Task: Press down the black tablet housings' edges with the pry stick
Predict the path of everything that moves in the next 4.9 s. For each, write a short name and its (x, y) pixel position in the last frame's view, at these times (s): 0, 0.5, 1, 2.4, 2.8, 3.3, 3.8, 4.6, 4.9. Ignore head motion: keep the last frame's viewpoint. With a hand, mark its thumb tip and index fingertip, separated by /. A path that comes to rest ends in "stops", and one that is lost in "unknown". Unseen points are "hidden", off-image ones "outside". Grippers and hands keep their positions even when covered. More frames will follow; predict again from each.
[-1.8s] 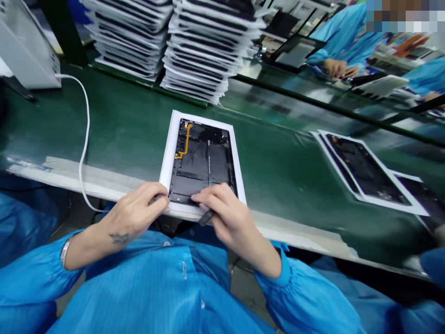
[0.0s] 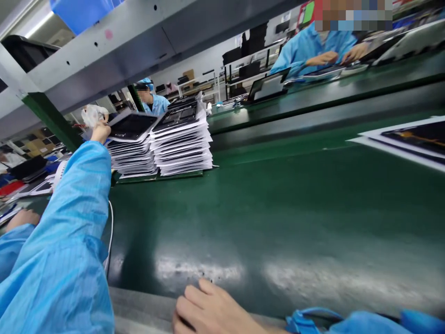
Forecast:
black pry stick: hidden outside outside (222, 283) (241, 282) (263, 281) (286, 280) outside outside
black tablet housing on white sheet: (132, 125) (132, 135) stops
black tablet housing on white sheet: (421, 139) (421, 139) (421, 139) (421, 139) outside outside (438, 306) (194, 314) (212, 301)
left hand: (128, 120)/(126, 114) (185, 205)/(199, 202) (248, 247)/(268, 242) (249, 246)/(265, 243) (251, 247)/(269, 244) (271, 243)/(283, 241) unknown
right hand: (176, 325)/(187, 331) outside outside/(178, 328) (226, 244)/(212, 237) outside outside (302, 262)/(295, 257) outside outside

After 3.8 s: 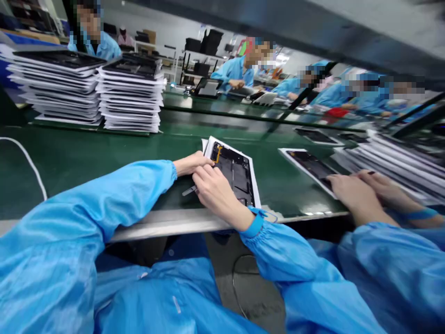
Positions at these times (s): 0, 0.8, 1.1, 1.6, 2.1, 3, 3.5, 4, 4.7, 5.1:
black pry stick: (189, 191) (136, 254) (131, 256) (127, 259) (129, 259) (127, 255) (136, 238) (141, 249) (163, 195) (160, 196)
black tablet housing on white sheet: (233, 173) (146, 183) (152, 182) (156, 181) (156, 181) (150, 185) (146, 184) (142, 174) (93, 92) (69, 53)
black tablet housing on white sheet: hidden hidden hidden hidden hidden hidden hidden (110, 237) (138, 192) (138, 190)
right hand: (199, 180)/(196, 180) (141, 224)/(133, 230) (138, 222)/(132, 232) (135, 222)/(132, 235) (136, 221)/(132, 234) (131, 228)/(132, 233) (148, 223)/(140, 233) (143, 222)/(130, 228) (157, 181)/(160, 189) (158, 183)/(158, 189)

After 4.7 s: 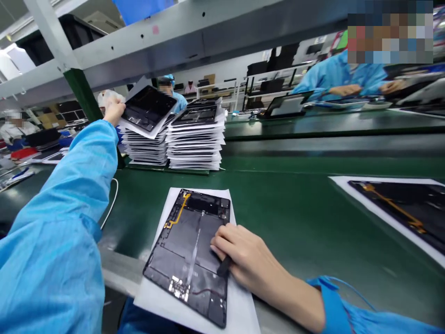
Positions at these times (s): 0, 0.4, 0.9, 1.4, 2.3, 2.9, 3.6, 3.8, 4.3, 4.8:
black pry stick: (225, 265) (221, 265) (218, 261) (216, 261) (214, 256) (224, 250) (184, 275) (180, 277) hidden hidden
black tablet housing on white sheet: (164, 149) (152, 122) hidden hidden hidden hidden hidden hidden hidden hidden
black tablet housing on white sheet: (193, 250) (193, 247) (197, 238) (197, 234) (197, 233) (199, 236) (181, 241) (175, 239) (170, 237) (171, 233)
right hand: (217, 241)/(220, 253) (218, 243)/(218, 251) (219, 243)/(217, 248) (219, 245)/(218, 249) (218, 245)/(217, 249) (209, 250)/(206, 230) (183, 285)/(158, 275) (180, 284)/(156, 275) (168, 289)/(164, 287) (161, 285)/(167, 289)

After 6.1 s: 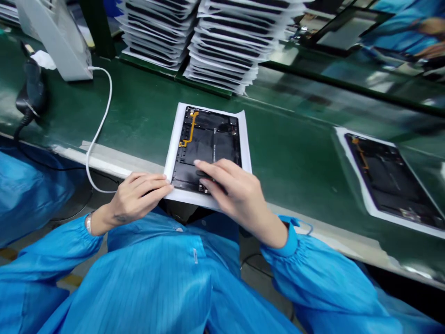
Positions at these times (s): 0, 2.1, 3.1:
black pry stick: hidden (213, 180) (238, 141)
black tablet housing on white sheet: (209, 151) outside outside
left hand: (159, 192)/(171, 189) outside (206, 108)/(209, 105)
right hand: (204, 180)/(193, 170) (224, 176)/(219, 183) (236, 147)/(235, 129)

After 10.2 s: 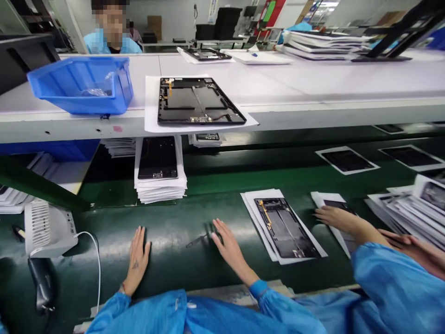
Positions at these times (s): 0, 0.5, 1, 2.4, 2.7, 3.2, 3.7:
black pry stick: (198, 240) (189, 239) (197, 254) (266, 276) (267, 263) (277, 256) (271, 289)
small pile of black housings on white sheets: (285, 227) (285, 227) (285, 227) (285, 227) (282, 216) (285, 213) (246, 222)
left hand: (148, 241)/(143, 225) (161, 314)/(178, 304) unknown
right hand: (209, 232)/(209, 220) (192, 253)/(187, 243) (192, 261)/(188, 262) (256, 271)/(258, 263) (265, 260)/(269, 251) (272, 250)/(276, 243) (264, 276)/(254, 262)

